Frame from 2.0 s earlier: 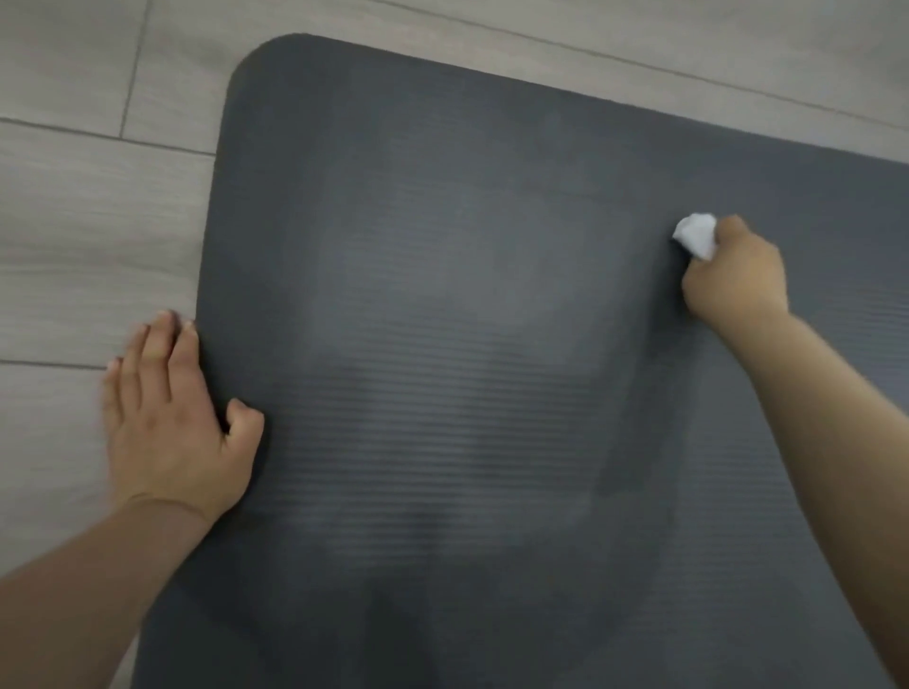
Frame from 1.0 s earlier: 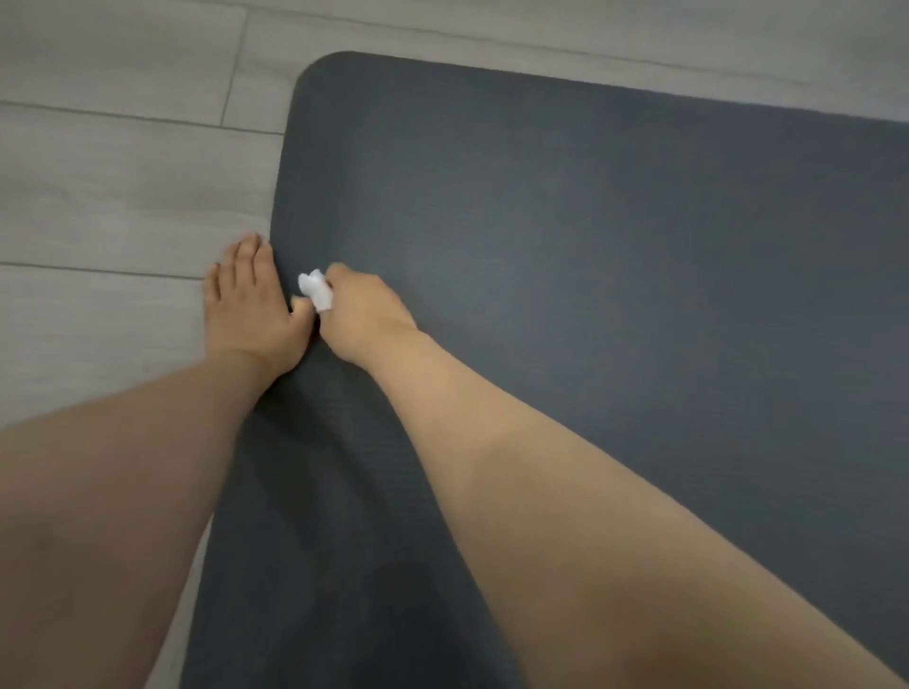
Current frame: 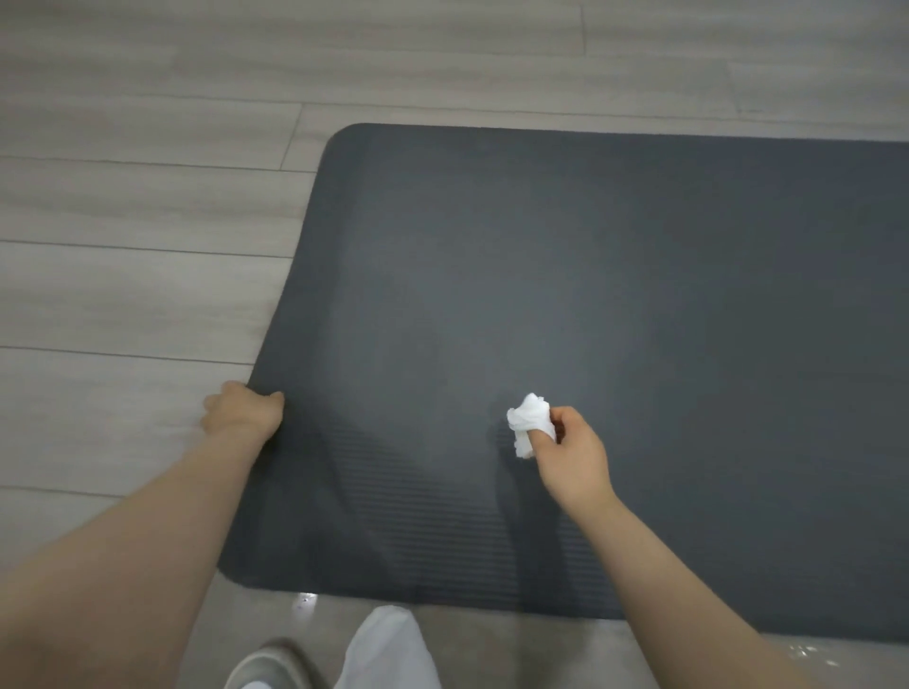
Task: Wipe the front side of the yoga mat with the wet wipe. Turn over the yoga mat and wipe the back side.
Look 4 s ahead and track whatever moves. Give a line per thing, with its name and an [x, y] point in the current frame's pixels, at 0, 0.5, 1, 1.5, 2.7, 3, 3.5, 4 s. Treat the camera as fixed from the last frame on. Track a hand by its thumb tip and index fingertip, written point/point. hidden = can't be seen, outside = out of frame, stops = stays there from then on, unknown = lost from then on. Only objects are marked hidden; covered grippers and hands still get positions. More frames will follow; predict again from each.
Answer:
dark gray yoga mat: [639, 369] [665, 370] [683, 366] [706, 379] [826, 373] [806, 371] [783, 366] [763, 343]
crumpled white wet wipe: [530, 422] [522, 431] [523, 362] [579, 376] [827, 433] [820, 420] [772, 376] [735, 346]
left hand: [279, 395]/[241, 401] [388, 353]/[384, 338] [477, 400]/[492, 375] [515, 404]/[523, 397] [633, 400]/[618, 412] [636, 405]/[619, 412] [592, 364]/[583, 356] [563, 336]/[555, 327]
right hand: [527, 415]/[531, 427] [533, 441]/[521, 433] [496, 351]/[502, 376] [570, 378]/[572, 369] [795, 435]/[808, 428] [726, 441]/[786, 410] [701, 406]/[760, 371] [665, 379]/[730, 336]

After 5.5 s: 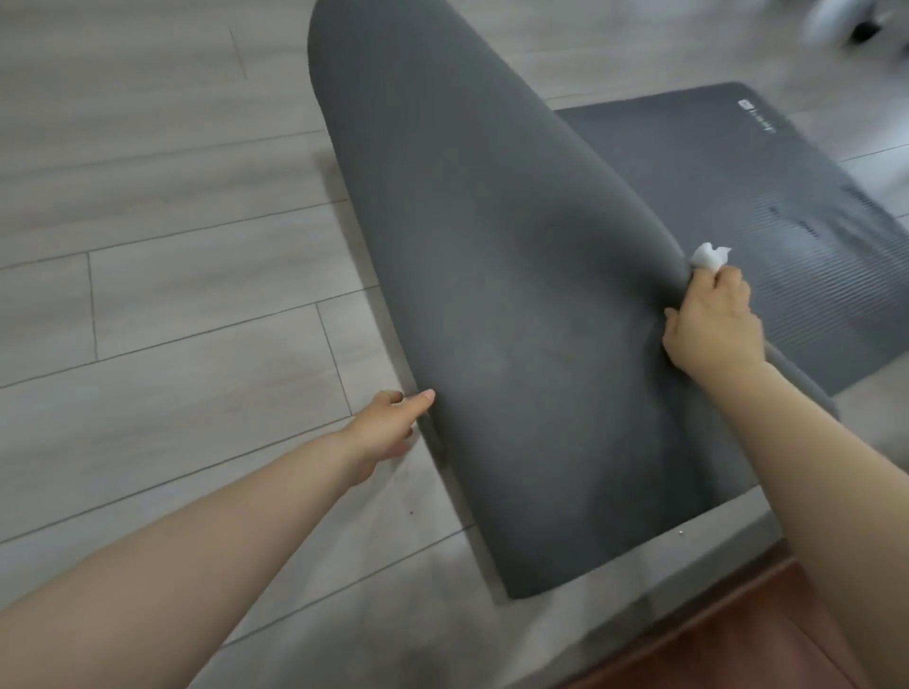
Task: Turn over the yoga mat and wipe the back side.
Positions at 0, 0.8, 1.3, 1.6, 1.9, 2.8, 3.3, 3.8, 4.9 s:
dark gray yoga mat: [589, 298] [616, 283] [600, 285] [590, 289] [457, 351] [349, 419] [383, 419] [462, 375] [541, 354]
crumpled white wet wipe: [709, 257] [683, 391] [648, 365] [586, 350] [321, 407] [441, 468] [524, 405] [782, 322] [820, 372]
left hand: [430, 389]/[415, 405] [533, 360]/[533, 386] [498, 373]/[480, 377] [475, 348]/[465, 347] [144, 430]/[134, 417] outside [104, 507]/[95, 459] [462, 525]/[463, 454] [648, 596]/[605, 501]
right hand: [675, 315]/[716, 260] [633, 384]/[663, 412] [594, 390]/[626, 362] [535, 344]/[538, 377] [235, 457]/[307, 404] [394, 483]/[440, 466] [514, 422]/[522, 399] [776, 332]/[781, 328] [782, 386]/[815, 377]

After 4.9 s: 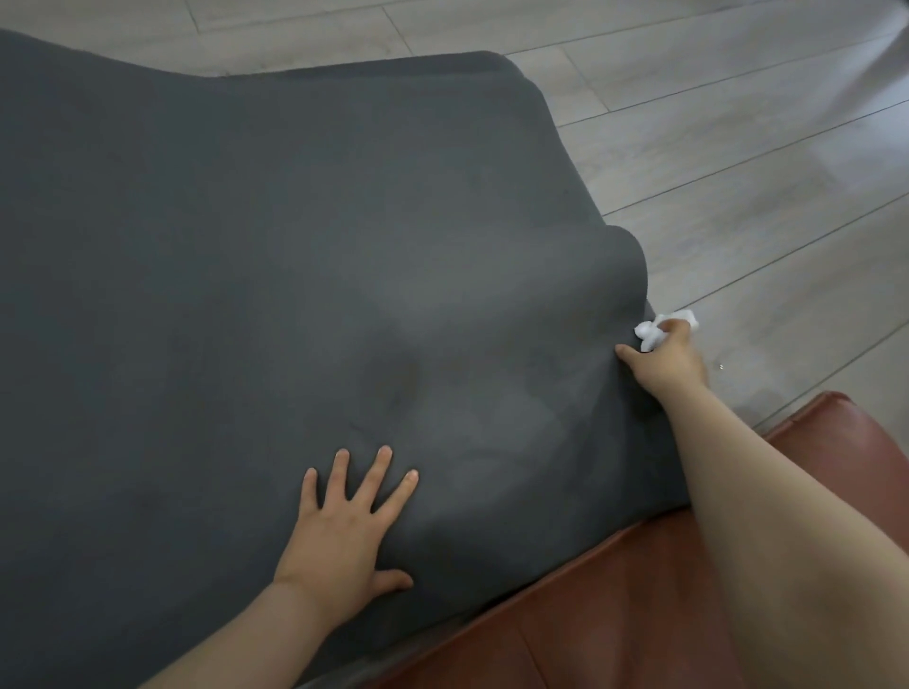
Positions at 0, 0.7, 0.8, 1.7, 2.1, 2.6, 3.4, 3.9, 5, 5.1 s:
dark gray yoga mat: [327, 327] [301, 339] [292, 335] [207, 382] [63, 363] outside outside [44, 218] stops
crumpled white wet wipe: [662, 328] [684, 344] [666, 329] [115, 368] outside outside [213, 5] [221, 183] outside outside
left hand: [407, 618]/[396, 500] [284, 480]/[264, 424] [191, 470]/[166, 417] outside outside outside outside [28, 474]/[41, 392] outside outside
right hand: [619, 347]/[662, 333] [655, 378]/[684, 348] [657, 369]/[670, 333] [157, 419]/[124, 381] outside outside [224, 66]/[235, 15] [197, 218]/[234, 198] outside outside

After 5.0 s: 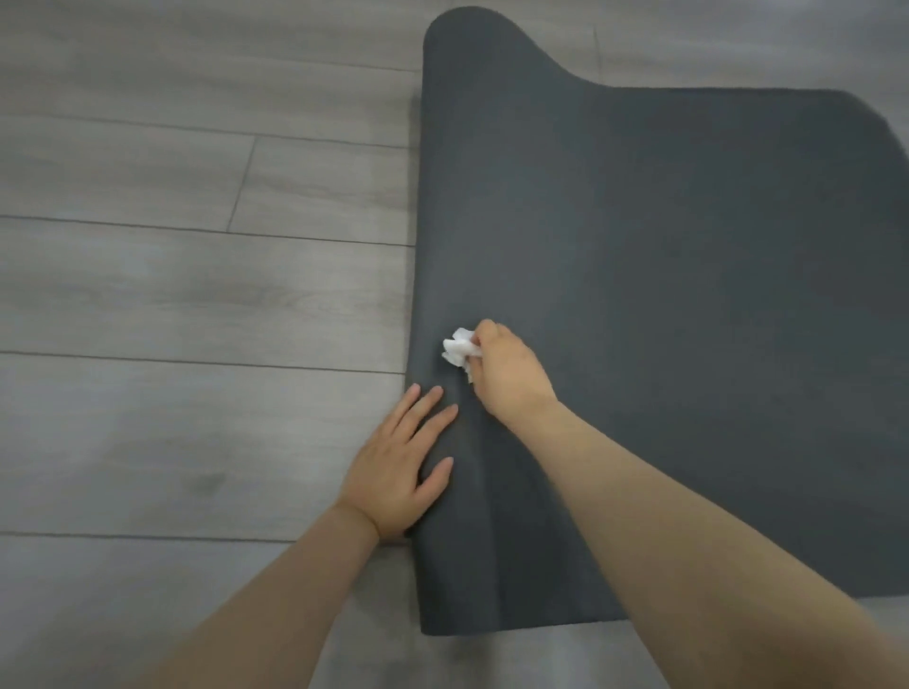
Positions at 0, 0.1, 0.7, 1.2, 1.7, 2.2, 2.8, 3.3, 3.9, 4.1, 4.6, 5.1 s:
dark gray yoga mat: [668, 327] [668, 327] [668, 327] [668, 327] [668, 327] [668, 327] [668, 327] [668, 327] [767, 402] [853, 467] [882, 487] [744, 441]
crumpled white wet wipe: [462, 349] [537, 315] [510, 306] [428, 327] [608, 283] [576, 309] [406, 532] [668, 412] [650, 646] outside outside [794, 447]
left hand: [450, 456]/[452, 408] [437, 463]/[445, 413] [437, 471]/[448, 416] [435, 467]/[449, 413] [435, 457]/[445, 407] [444, 457]/[418, 441] [475, 560]/[466, 561] [486, 560]/[480, 557] [653, 672]/[597, 636] outside outside [530, 627]/[501, 596]
right hand: [476, 352]/[481, 345] [547, 323]/[558, 320] [514, 314]/[525, 309] [439, 324]/[444, 324] [601, 290]/[624, 297] [595, 321]/[595, 319] [441, 533]/[429, 511] [682, 420]/[691, 420] [644, 639]/[670, 654] outside outside [793, 458]/[812, 462]

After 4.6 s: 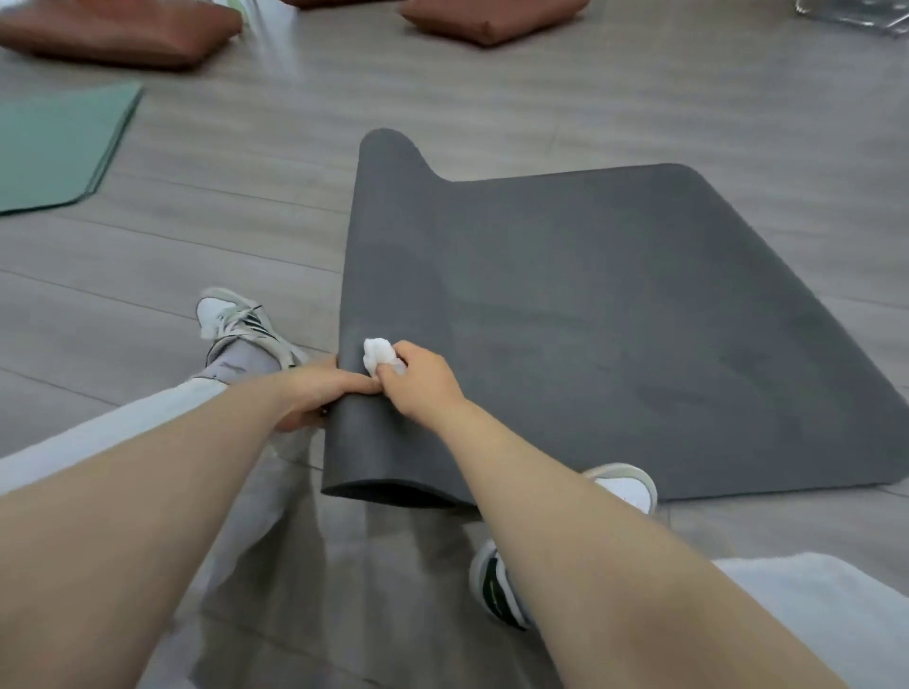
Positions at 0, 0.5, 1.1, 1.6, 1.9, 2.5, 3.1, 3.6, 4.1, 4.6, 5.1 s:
dark gray yoga mat: [575, 327] [537, 326] stops
crumpled white wet wipe: [379, 357] [572, 339] [371, 379] [383, 395] [328, 410] [559, 364] [527, 392] [291, 429] [416, 431] [464, 446] [356, 419]
left hand: [393, 393]/[390, 380] [345, 355]/[352, 376] [335, 371]/[340, 372] [335, 390]/[338, 395] [323, 418]/[339, 423] [339, 402]/[342, 405] [323, 407]/[346, 415] [325, 446]/[332, 445] [326, 400]/[356, 420] [337, 412]/[365, 428] [336, 428]/[361, 437]
right hand: [386, 366]/[391, 377] [569, 344]/[586, 351] [377, 383]/[386, 386] [373, 404]/[390, 412] [342, 414]/[349, 410] [551, 368]/[566, 383] [524, 398]/[541, 401] [304, 438]/[310, 440] [413, 431]/[429, 439] [473, 451]/[482, 453] [363, 427]/[374, 429]

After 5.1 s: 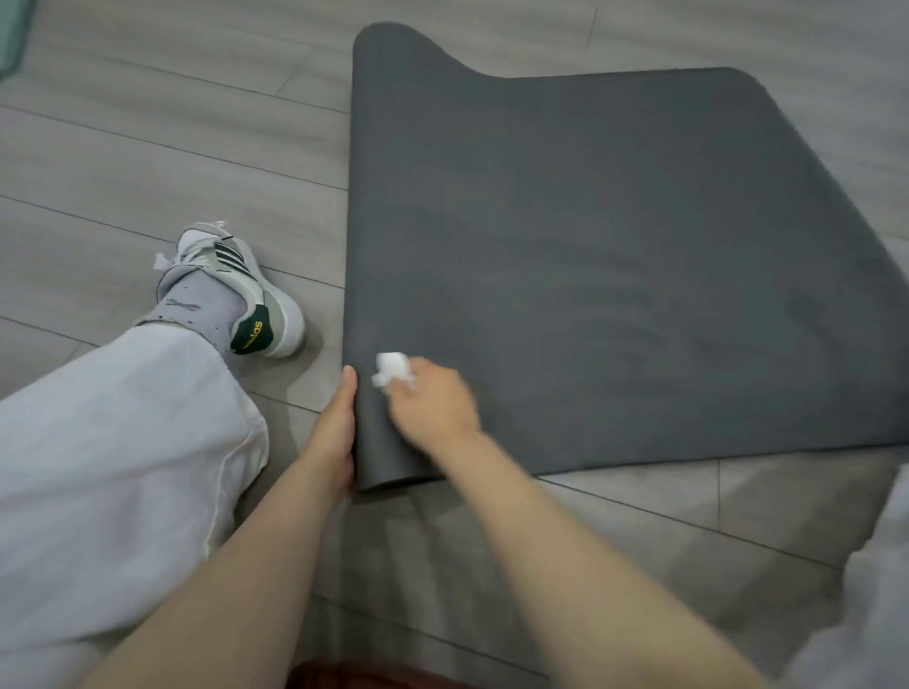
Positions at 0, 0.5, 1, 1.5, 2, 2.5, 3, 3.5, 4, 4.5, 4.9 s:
crumpled white wet wipe: [392, 371] [569, 393] [396, 387] [630, 417] [337, 453] [607, 457] [472, 373] [338, 295] [346, 365] [483, 563] [416, 294]
left hand: [365, 378]/[393, 389] [362, 369]/[391, 379] [342, 362]/[384, 374] [374, 371]/[375, 371] [365, 377]/[372, 378] [377, 380]/[379, 384] [371, 446]/[356, 460] [350, 232]/[356, 214] [369, 287]/[358, 243] [374, 286]/[358, 242] [367, 288]/[356, 263]
right hand: [402, 381]/[411, 381] [582, 398]/[592, 394] [397, 406]/[407, 407] [641, 438]/[653, 444] [351, 478]/[353, 468] [622, 470]/[630, 480] [489, 371]/[481, 366] [359, 288]/[353, 288] [367, 353]/[363, 351] [492, 546]/[502, 543] [433, 291]/[430, 290]

